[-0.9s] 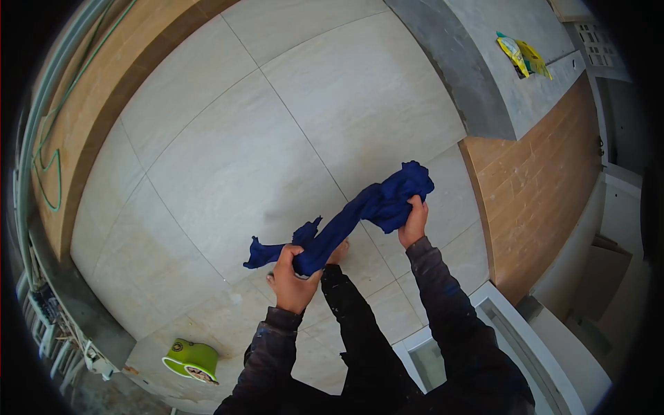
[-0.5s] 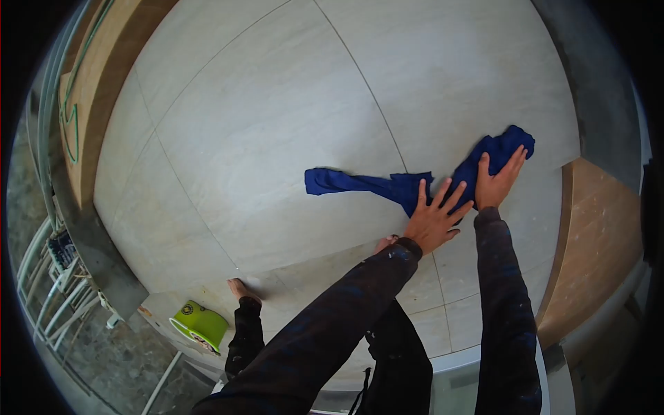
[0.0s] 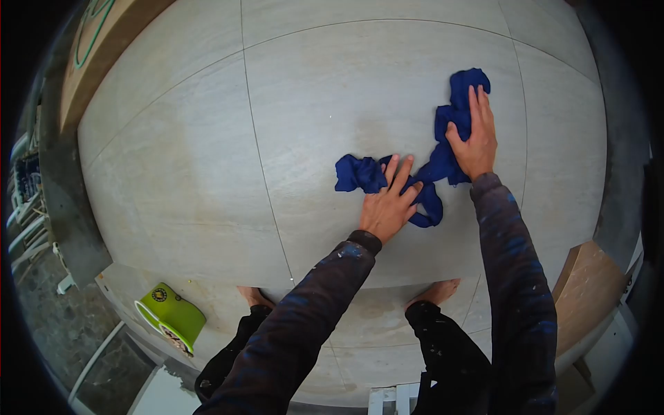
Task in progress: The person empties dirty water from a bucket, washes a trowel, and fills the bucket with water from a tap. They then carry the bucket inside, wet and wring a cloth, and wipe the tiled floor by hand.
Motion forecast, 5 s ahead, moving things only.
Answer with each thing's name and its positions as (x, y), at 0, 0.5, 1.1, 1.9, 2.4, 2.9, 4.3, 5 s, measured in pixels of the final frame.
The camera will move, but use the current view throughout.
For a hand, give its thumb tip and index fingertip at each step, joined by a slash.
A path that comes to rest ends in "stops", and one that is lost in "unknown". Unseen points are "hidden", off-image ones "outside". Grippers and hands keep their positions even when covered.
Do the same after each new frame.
blue cloth: (436, 164) (192, 218) (201, 164) (198, 299) (289, 253) (167, 256) (149, 382) (201, 250)
left hand: (412, 209)/(419, 189) (200, 251)/(194, 247) (196, 184)/(196, 170) (195, 312)/(195, 309) (301, 274)/(292, 256) (172, 273)/(166, 268) (137, 372)/(130, 344) (96, 212)/(97, 204)
right hand: (451, 124)/(472, 89) (180, 222)/(164, 192) (190, 75)/(197, 46) (188, 289)/(185, 275) (304, 264)/(300, 233) (166, 272)/(157, 258) (163, 408)/(175, 390) (200, 266)/(193, 239)

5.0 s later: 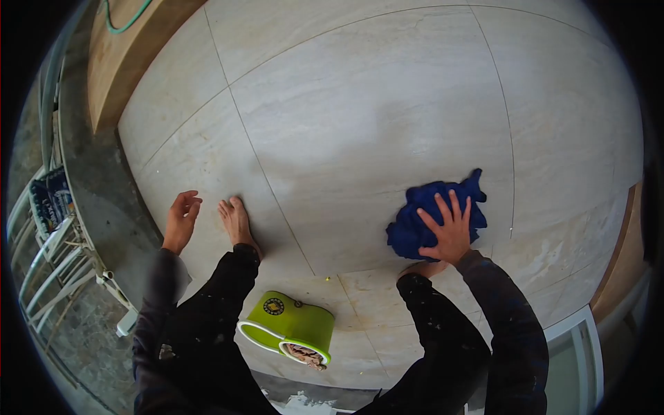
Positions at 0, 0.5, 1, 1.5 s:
blue cloth: (436, 218) (252, 70) (303, 206) (483, 185)
left hand: (200, 206)/(199, 194) (175, 94)/(169, 86) (201, 48)/(194, 40) (208, 46)/(203, 39)
right hand: (423, 241)/(431, 204) (231, 97)/(233, 66) (283, 218)/(304, 201) (460, 183)/(485, 191)

